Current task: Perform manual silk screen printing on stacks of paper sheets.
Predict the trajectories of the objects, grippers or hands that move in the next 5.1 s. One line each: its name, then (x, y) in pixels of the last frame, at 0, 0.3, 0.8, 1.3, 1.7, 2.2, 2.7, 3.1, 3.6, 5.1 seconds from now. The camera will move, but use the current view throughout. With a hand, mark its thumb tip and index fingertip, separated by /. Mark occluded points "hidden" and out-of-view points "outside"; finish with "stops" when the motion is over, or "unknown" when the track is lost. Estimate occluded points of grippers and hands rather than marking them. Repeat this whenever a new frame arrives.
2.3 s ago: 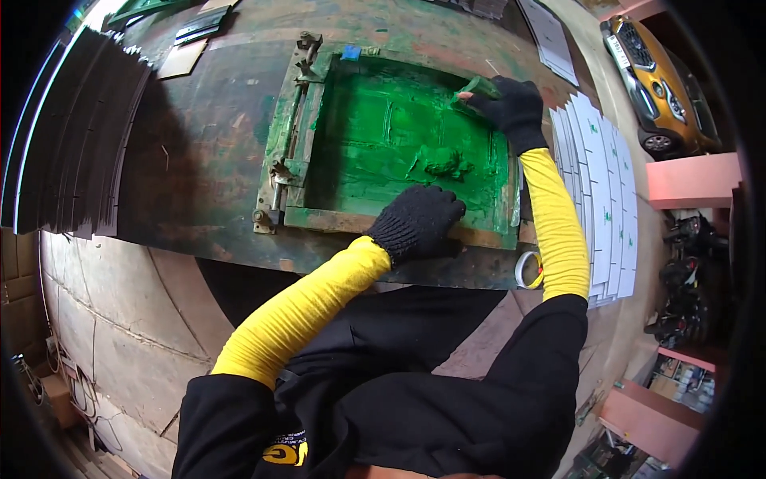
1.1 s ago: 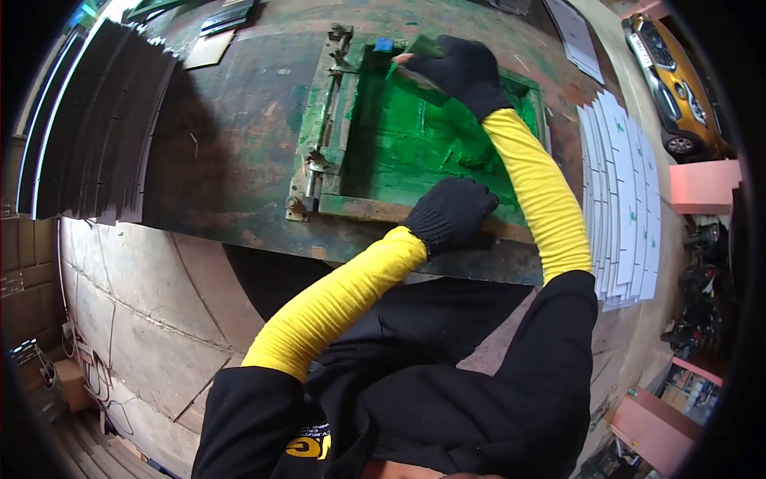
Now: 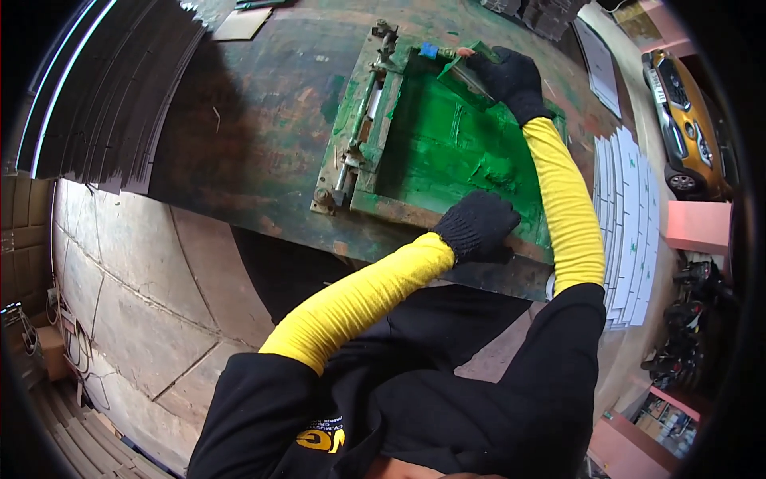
green ink-stained squeegee: (468, 72) (462, 63) (492, 66) (492, 66) hidden hidden hidden hidden hidden (467, 75)
hinged wooden silk screen frame: (461, 150) (461, 150) (461, 150) (507, 125) (427, 27) (412, 23) (422, 33) (424, 36) (448, 50) (466, 154)
white slotted cardboard sheet: hidden hidden hidden hidden (474, 139) (480, 137) (620, 173) (639, 226) (627, 229) (627, 229)
left hand: (504, 256)/(505, 226) (505, 258)/(505, 228) (508, 261)/(505, 232) (520, 247)/(519, 221) (484, 205)/(467, 153) (471, 186)/(441, 120) (459, 188)/(429, 120) (461, 190)/(441, 133) (465, 190)/(434, 155) (502, 258)/(500, 226)
right hand: (457, 61)/(487, 63) (447, 50)/(470, 45) (577, 79)/(580, 77) (533, 159)/(543, 134) (484, 182)/(489, 106) (491, 179)/(497, 100) (607, 200)/(647, 166) (634, 222)/(660, 222) (543, 177)/(558, 166) (454, 65)/(478, 42)

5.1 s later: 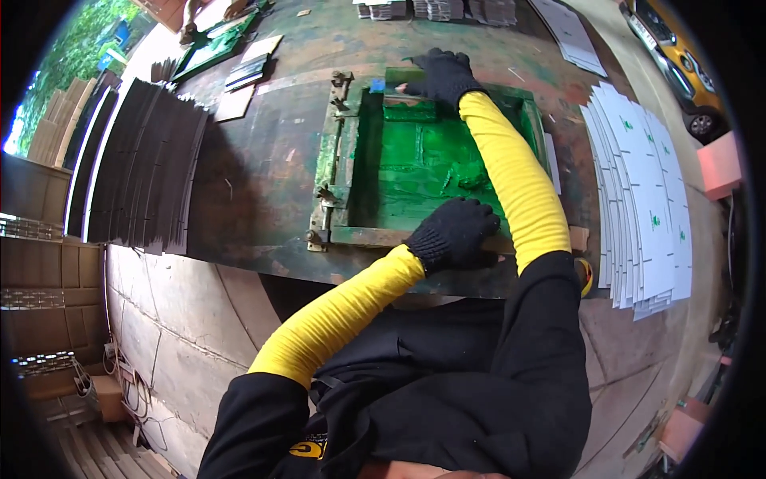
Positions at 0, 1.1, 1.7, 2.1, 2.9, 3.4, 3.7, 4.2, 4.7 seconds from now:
green ink-stained squeegee: (408, 95) (486, 117) (480, 115) (351, 114) (387, 100) (406, 87) stops
hinged wooden silk screen frame: (443, 168) (443, 168) (443, 168) (443, 168) (443, 168) (443, 168) (447, 165) (420, 113) (334, 73)
white slotted cardboard sheet: (551, 162) hidden hidden hidden hidden hidden hidden (517, 155) (463, 155)
left hand: (497, 260)/(490, 228) (504, 263)/(494, 233) (509, 257)/(494, 228) (506, 259)/(500, 227) (501, 258)/(496, 231) (501, 262)/(492, 236) (497, 257)/(488, 232) (446, 238)/(427, 203) (377, 201)/(351, 160)
right hand: (406, 89)/(425, 57) (486, 127)/(515, 111) (484, 105)/(505, 106) (370, 116)/(397, 94) (401, 91)/(427, 76) (448, 23)/(455, 22) (563, 95)/(565, 92) (460, 175)/(448, 108) (462, 188)/(442, 109)

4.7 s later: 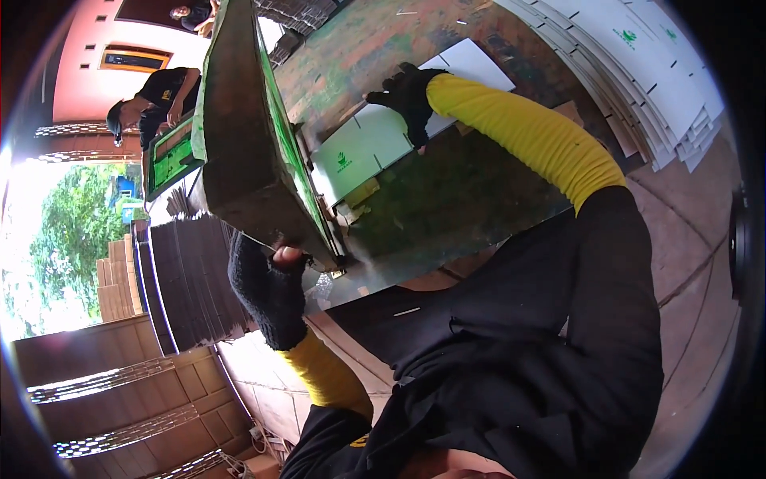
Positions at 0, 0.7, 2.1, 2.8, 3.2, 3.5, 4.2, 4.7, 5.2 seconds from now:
green ink-stained squeegee: (294, 123) (294, 123) (294, 123) (294, 123) (296, 135) (294, 145) (358, 125) (290, 146) (253, 213)
hinged wooden silk screen frame: (254, 150) (289, 128) (392, 136) (391, 148) stops
white slotted cardboard sheet: (407, 122) outside outside stops
left hand: (291, 238)/(270, 217) (300, 233)/(272, 214) (473, 199)/(450, 174) (490, 195)/(468, 173) (491, 197)/(470, 173) (491, 194)/(468, 172) (495, 195)/(472, 172) (495, 195)/(472, 173) (502, 189)/(486, 166)
right hand: (430, 151)/(369, 96) (557, 20)/outside (519, 77)/(512, 72) (358, 73)/(354, 43) (330, 116)/(321, 81) (350, 123)/(347, 89) (420, 112)/(438, 76) (345, 106)/(356, 83) (326, 170)/(335, 135)

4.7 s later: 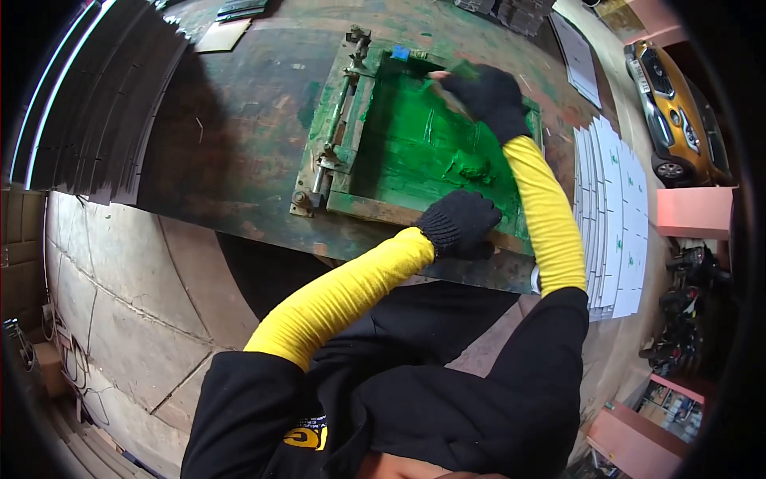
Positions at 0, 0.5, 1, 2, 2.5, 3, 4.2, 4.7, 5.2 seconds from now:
green ink-stained squeegee: (455, 86) (387, 93) (429, 83) (441, 78) (460, 72) stops
hinged wooden silk screen frame: (437, 146) (437, 146) (437, 146) (437, 146) (437, 146) (477, 142) (391, 36) (379, 32) (368, 29)
white slotted cardboard sheet: (560, 182) (560, 182) (560, 182) (560, 182) hidden hidden (475, 146) (500, 140) (648, 203)
left hand: (491, 252)/(485, 224) (494, 250)/(493, 226) (493, 252)/(493, 228) (481, 247)/(486, 223) (487, 251)/(490, 227) (503, 247)/(503, 224) (438, 178)/(423, 128) (422, 177)/(395, 120) (398, 160)/(377, 97)
right hand: (443, 82)/(461, 78) (381, 108)/(418, 92) (428, 85)/(458, 84) (420, 67)/(433, 43) (449, 52)/(465, 35) (557, 139)/(553, 129) (456, 174)/(450, 101) (476, 162)/(473, 80) (636, 219)/(665, 206)

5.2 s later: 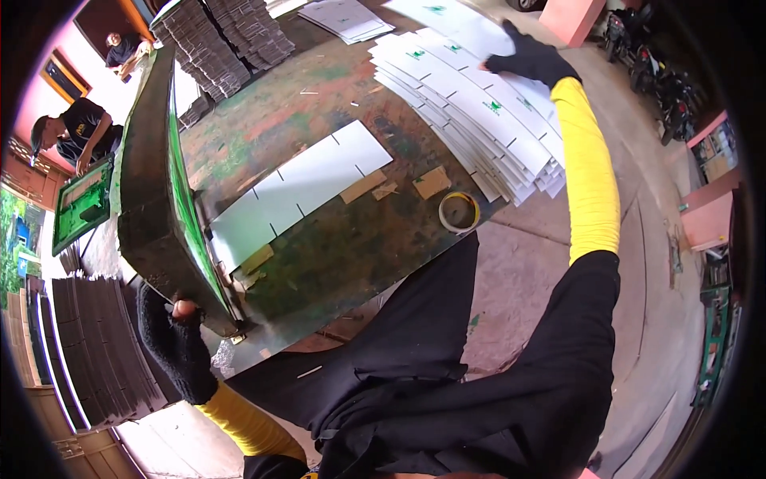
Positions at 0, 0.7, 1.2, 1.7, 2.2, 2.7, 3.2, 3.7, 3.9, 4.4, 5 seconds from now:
green ink-stained squeegee: (212, 182) (212, 182) (212, 182) (212, 182) (212, 182) (212, 182) (212, 182) (215, 187) (212, 194) (218, 222) (279, 151)
hinged wooden silk screen frame: (165, 210) (172, 207) (166, 219) (155, 239) (189, 218) (286, 208) (288, 219) stops
white slotted cardboard sheet: (479, 42) (509, 72) stops
left hand: (183, 298)/(163, 273) (192, 300)/(166, 277) (185, 296)/(163, 273) (174, 309)/(154, 282) (193, 293)/(166, 273) (365, 252)/(344, 235) (374, 250)/(354, 232) (377, 251)/(359, 232) (368, 252)/(357, 231) (369, 255)/(356, 233) (378, 249)/(358, 230)
right hand: (485, 67)/(501, 21) (512, 59)/(537, 35) (379, 146)/(382, 119) (369, 159)/(377, 137) (375, 158)/(377, 142) (395, 152)/(390, 148) (320, 126)/(320, 108) (230, 184)/(226, 147) (223, 212)/(237, 175) (234, 238)/(245, 202) (288, 152)/(304, 119)

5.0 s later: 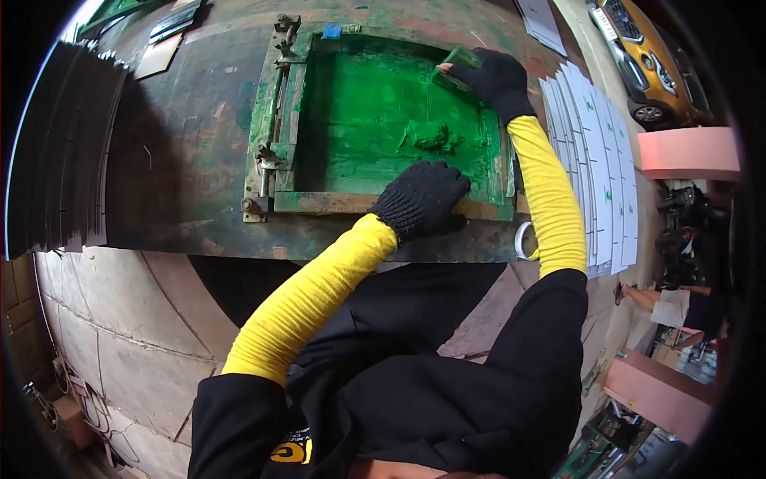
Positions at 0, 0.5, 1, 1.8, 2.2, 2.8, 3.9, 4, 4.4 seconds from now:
green ink-stained squeegee: (457, 69) (461, 99) (492, 73) (471, 104) (346, 50) (320, 108) (384, 32) stops
hinged wooden silk screen frame: (397, 122) (397, 122) (397, 122) (397, 122) (397, 122) (397, 122) (397, 122) (397, 122) (452, 100)
left hand: (464, 221)/(456, 190) (465, 221)/(461, 189) (463, 220)/(458, 192) (465, 220)/(461, 191) (465, 218)/(462, 190) (473, 208)/(471, 182) (464, 221)/(460, 195) (459, 221)/(456, 195) (468, 208)/(459, 187)
right hand: (441, 70)/(469, 56) (447, 112)/(472, 101) (492, 64)/(506, 65) (456, 104)/(476, 95) (340, 60)/(367, 39) (319, 120)/(351, 94) outside outside/(509, 1) (471, 96)/(477, 75)

